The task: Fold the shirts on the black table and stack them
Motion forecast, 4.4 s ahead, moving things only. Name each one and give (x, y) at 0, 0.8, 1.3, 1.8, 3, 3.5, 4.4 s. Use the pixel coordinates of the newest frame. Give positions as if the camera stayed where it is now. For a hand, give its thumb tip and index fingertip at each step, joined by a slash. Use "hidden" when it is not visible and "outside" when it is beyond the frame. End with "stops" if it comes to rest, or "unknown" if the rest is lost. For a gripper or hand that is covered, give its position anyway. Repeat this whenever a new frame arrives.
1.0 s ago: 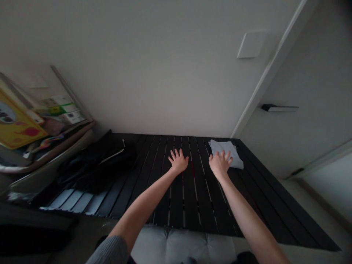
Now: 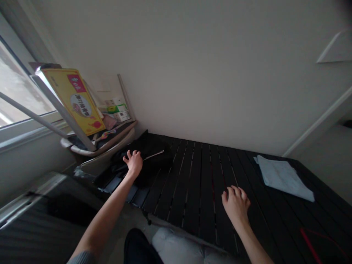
black T-shirt with small white logo: (140, 156) (167, 172) (186, 174) (237, 200) (217, 180) (216, 165) (215, 178)
left hand: (141, 157)/(142, 152) (192, 159)/(196, 154) (226, 156)/(231, 148) (237, 202)/(228, 176) (181, 149)/(183, 145) (212, 176)/(206, 170) (179, 165)/(179, 167)
right hand: (226, 194)/(227, 190) (207, 201)/(211, 180) (220, 201)/(223, 183) (279, 191)/(272, 191) (268, 153)/(263, 154) (233, 171)/(239, 171) (266, 181)/(267, 184)

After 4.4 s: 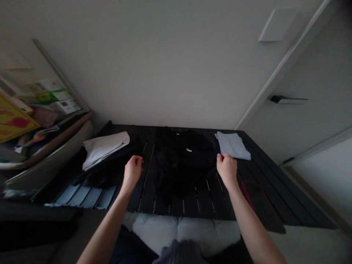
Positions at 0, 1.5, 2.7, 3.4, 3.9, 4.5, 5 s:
black T-shirt with small white logo: (180, 163) (187, 177) (188, 171) (185, 176) (185, 176) (183, 174) (186, 178)
left hand: (143, 158)/(144, 160) (159, 187)/(160, 180) (145, 137)/(146, 133) (154, 139)/(145, 136) (172, 159)/(175, 156) (143, 183)/(134, 192) (133, 212)/(148, 198)
right hand: (219, 156)/(221, 158) (226, 187)/(228, 183) (219, 125)/(218, 125) (192, 156)/(192, 147) (193, 156)/(192, 148) (218, 182)/(224, 175) (240, 182)/(237, 179)

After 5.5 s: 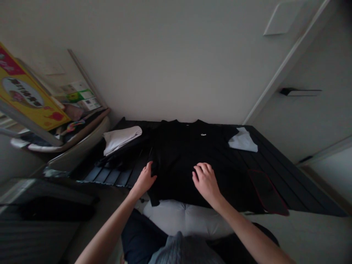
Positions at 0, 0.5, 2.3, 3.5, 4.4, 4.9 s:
black T-shirt with small white logo: (191, 163) (198, 163) (209, 165) (205, 166) (194, 167) (191, 165)
left hand: (155, 176)/(153, 162) (163, 163)/(158, 151) (199, 134)/(200, 122) (196, 152)/(191, 145) (184, 156)/(180, 147) (237, 187)/(228, 179)
right hand: (195, 172)/(193, 170) (167, 184)/(166, 184) (189, 187)/(185, 180) (218, 162)/(219, 163) (222, 131)/(222, 129) (225, 128)/(229, 123)

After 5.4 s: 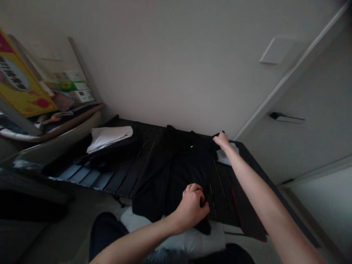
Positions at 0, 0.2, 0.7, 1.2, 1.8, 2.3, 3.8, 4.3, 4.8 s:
black T-shirt with small white logo: (175, 174) (169, 168) (166, 175) (165, 174) (166, 178) (166, 192) (176, 152) (198, 154) (232, 160)
left hand: (206, 206)/(206, 207) (183, 198)/(182, 200) (149, 193)/(155, 183) (129, 196)/(145, 189) (131, 205)/(149, 201) (135, 220)/(145, 221) (163, 149)/(162, 145) (193, 152)/(193, 140) (212, 143)/(202, 130)
right hand: (214, 139)/(217, 134) (201, 132)/(204, 124) (177, 141)/(174, 136) (185, 201)/(168, 188) (178, 216)/(164, 216) (184, 236)/(170, 234) (191, 151)/(192, 150) (211, 141)/(208, 137) (241, 139)/(248, 131)

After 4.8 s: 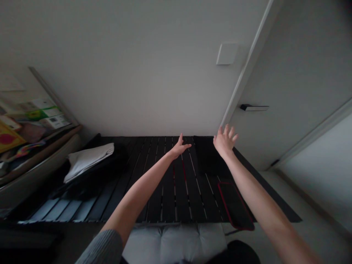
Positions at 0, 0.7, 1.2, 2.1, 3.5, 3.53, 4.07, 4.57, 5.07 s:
white T-shirt: (89, 160) (89, 160) (89, 161) (153, 163) (138, 182) (139, 182) (147, 180) (144, 188) (155, 183)
left hand: (192, 145)/(182, 134) (130, 160)/(130, 151) (93, 161)/(96, 158) (135, 145)/(139, 144) (145, 171)/(143, 171) (147, 172)/(144, 170) (136, 166)/(139, 163) (151, 168)/(157, 160) (136, 189)/(142, 186)
right hand: (216, 136)/(221, 127) (178, 165)/(178, 157) (174, 170)/(176, 165) (166, 176)/(171, 164) (160, 172)/(171, 160) (160, 172)/(170, 162) (171, 171)/(172, 160) (162, 175)/(159, 169) (170, 175)/(169, 161)

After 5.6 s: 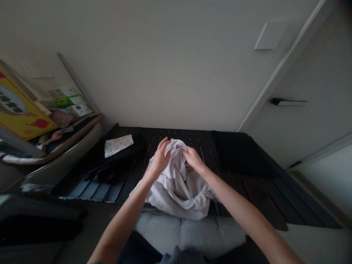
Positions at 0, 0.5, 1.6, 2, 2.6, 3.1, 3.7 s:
white T-shirt: (177, 180) (191, 169) (180, 148) (181, 178) (181, 184) (182, 188) (182, 178)
left hand: (169, 152)/(172, 145) (176, 163)/(173, 161) (164, 164)/(167, 162) (162, 182)/(156, 187) (161, 143)/(166, 139) (155, 150)/(156, 150) (149, 135)/(149, 135)

